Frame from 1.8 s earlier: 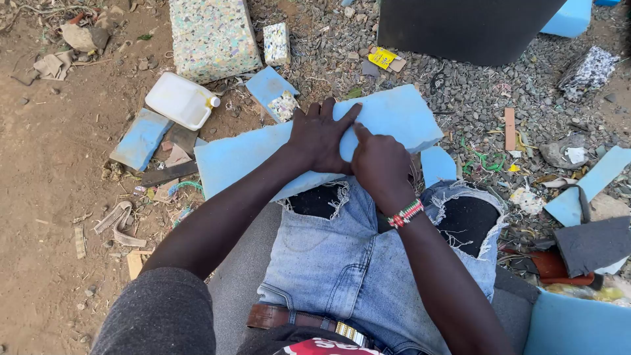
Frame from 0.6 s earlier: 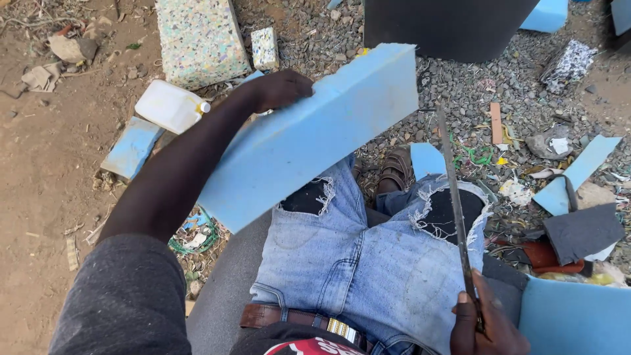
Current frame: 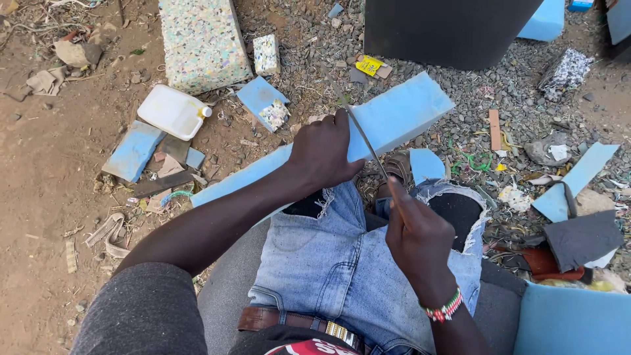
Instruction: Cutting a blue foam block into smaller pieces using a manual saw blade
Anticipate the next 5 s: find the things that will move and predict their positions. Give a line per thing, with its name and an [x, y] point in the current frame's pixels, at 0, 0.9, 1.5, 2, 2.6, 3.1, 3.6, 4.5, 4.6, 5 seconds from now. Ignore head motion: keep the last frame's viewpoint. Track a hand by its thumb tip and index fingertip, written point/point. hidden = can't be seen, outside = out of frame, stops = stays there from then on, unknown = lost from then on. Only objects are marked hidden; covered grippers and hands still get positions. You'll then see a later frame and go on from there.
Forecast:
large blue foam block: [320, 153] [312, 152] [279, 169] [358, 103] [403, 170] [399, 169] [380, 149] [337, 170] [340, 175] [328, 176]
long metal saw blade: [367, 142] [375, 175] [449, 169] [528, 162] [460, 159] [441, 172] [458, 115] [414, 129] [439, 150] [352, 144]
left hand: [365, 163]/[338, 114] [350, 139]/[352, 96] [321, 111]/[302, 78] outside [360, 145]/[379, 147] [373, 157]/[398, 172] [336, 145]/[362, 139] [352, 109]/[331, 90] [349, 116]/[330, 95] [331, 117]/[320, 97]
right hand: [398, 202]/[387, 178] [402, 226]/[391, 206] [436, 262]/[430, 242] [497, 263]/[495, 247] [434, 226]/[437, 216] [430, 222]/[431, 213] [441, 217]/[442, 204] [426, 195]/[418, 186] [427, 194]/[418, 191] [374, 198]/[374, 171]

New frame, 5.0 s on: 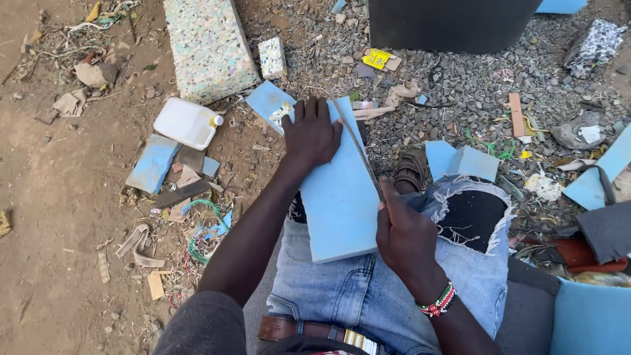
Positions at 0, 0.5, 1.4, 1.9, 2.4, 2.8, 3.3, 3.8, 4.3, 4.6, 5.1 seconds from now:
long metal saw blade: [359, 150] [360, 132] [347, 112] [348, 107] [356, 116] [361, 128] [350, 119] [343, 115] [347, 127] [350, 135] [356, 148]
left hand: [337, 121]/[324, 102] [346, 123]/[337, 101] [346, 125]/[336, 103] [346, 125]/[336, 103] [349, 126]/[341, 104] [351, 127]/[344, 104] [340, 102]/[334, 89] [330, 109]/[326, 99] [330, 112]/[338, 105] [331, 113]/[337, 105] [331, 113]/[335, 98]
right hand: [386, 204]/[383, 176] [379, 196]/[372, 162] [359, 150]/[352, 124] [357, 139]/[350, 115] [367, 158]/[358, 132] [375, 178]/[365, 151] [359, 168]/[354, 141] [360, 158]/[350, 136] [364, 173]/[354, 149] [371, 185]/[359, 161] [382, 219]/[373, 188]

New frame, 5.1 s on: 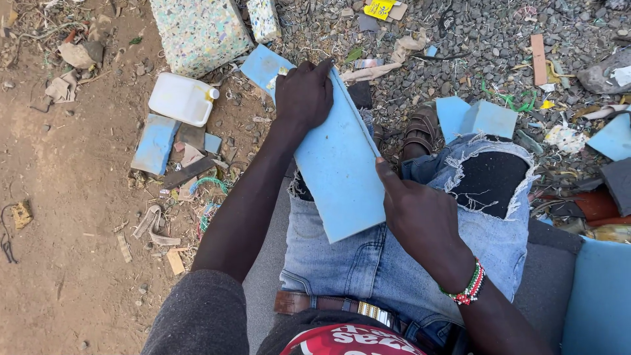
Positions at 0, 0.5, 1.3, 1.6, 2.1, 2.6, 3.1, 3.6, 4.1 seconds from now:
large blue foam block: [337, 158] [337, 162] [339, 161] [340, 160] [338, 158] [305, 157] [345, 164] [359, 171] [314, 106]
long metal saw blade: [358, 116] [364, 130] [373, 164] [381, 182] [402, 216] [411, 170] [422, 112] [483, 95] [495, 78]
left hand: [328, 77]/[332, 59] [346, 87]/[348, 83] [339, 85]/[340, 80] [338, 85]/[340, 80] [337, 82]/[340, 78] [286, 80]/[290, 84] [278, 115]/[283, 82] [271, 84]/[277, 104] [288, 172]/[291, 163]
right hand: [389, 193]/[379, 160] [391, 199]/[380, 164] [415, 260]/[403, 219] [426, 288]/[416, 244] [453, 340]/[441, 296] unknown

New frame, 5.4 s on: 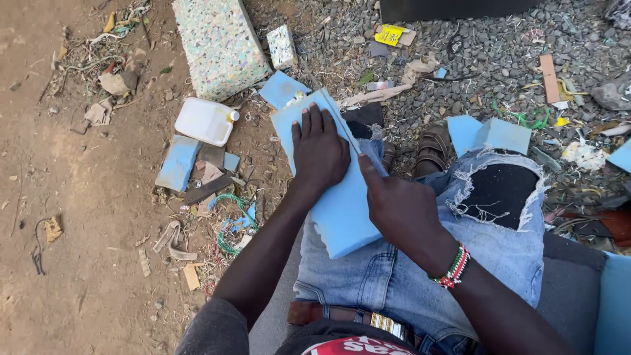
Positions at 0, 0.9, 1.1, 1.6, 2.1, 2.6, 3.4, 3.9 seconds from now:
long metal saw blade: [343, 123] [334, 111] [335, 114] [344, 127] [353, 141] [342, 123] [355, 135] [359, 151]
left hand: [340, 138]/[326, 111] [342, 139]/[324, 112] [343, 139]/[324, 112] [341, 141]/[325, 113] [341, 140]/[325, 113] [341, 141]/[324, 114] [335, 122]/[332, 98] [332, 123]/[333, 102]
right hand: [374, 185]/[361, 155] [357, 151]/[341, 126] [362, 157]/[345, 130] [374, 181]/[359, 154] [391, 206]/[373, 176] [369, 175]/[357, 150] [383, 190]/[368, 162] [395, 217]/[380, 186]

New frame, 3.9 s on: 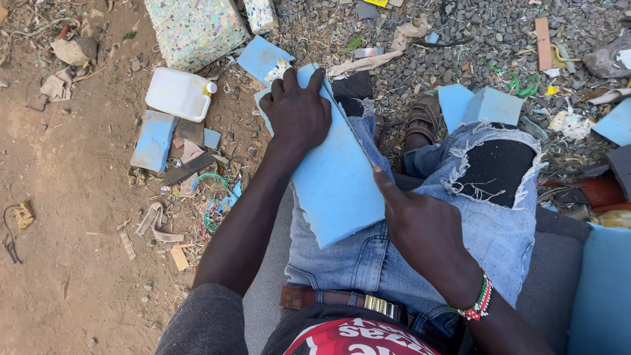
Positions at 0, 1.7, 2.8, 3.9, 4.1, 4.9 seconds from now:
large blue foam block: [325, 158] [327, 153] [277, 153] [360, 148] [360, 144] [356, 147]
long metal saw blade: [352, 130] [403, 226] [488, 213] [402, 141] [397, 121] [355, 94]
left hand: [320, 97]/[321, 73] [317, 92]/[317, 70] [281, 92]/[282, 58] [365, 196]/[337, 94] [355, 181]/[344, 105] [351, 184]/[339, 117]
right hand: [391, 201]/[375, 169] [447, 333]/[437, 291] [544, 333]/[541, 294] [440, 279]/[448, 238] [445, 279]/[455, 239] [424, 244]/[427, 202]

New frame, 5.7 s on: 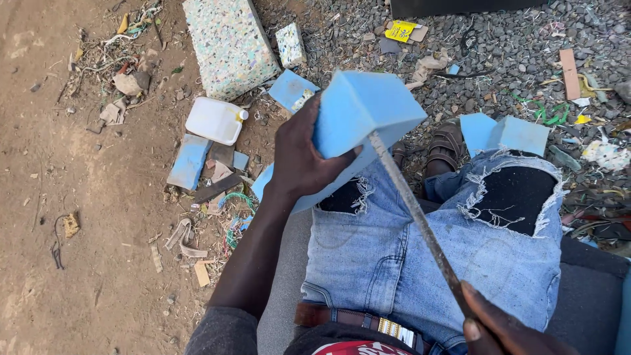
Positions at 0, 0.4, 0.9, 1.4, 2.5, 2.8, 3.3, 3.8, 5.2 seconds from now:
large blue foam block: [340, 138] [350, 145] [344, 134] [343, 134] [349, 131] [350, 133] [349, 131] [350, 138] [359, 129]
long metal saw blade: [419, 217] [404, 141] [438, 187] [411, 124] [423, 174] [404, 116] [420, 180] [406, 154] [401, 135]
left hand: [359, 148]/[331, 100] [379, 149]/[359, 96] [382, 151]/[345, 95] [378, 139]/[350, 95] [391, 132]/[358, 101] [392, 142]/[361, 96] [389, 141]/[359, 100] [389, 147]/[360, 103] [371, 157]/[338, 118]
right hand: [472, 316]/[468, 281] [451, 247]/[451, 211] [471, 262]/[472, 228] [447, 210]/[446, 182] [451, 252]/[453, 220] [435, 186]/[435, 159] [450, 258]/[453, 225] [439, 242]/[442, 210] [423, 215]/[426, 183]

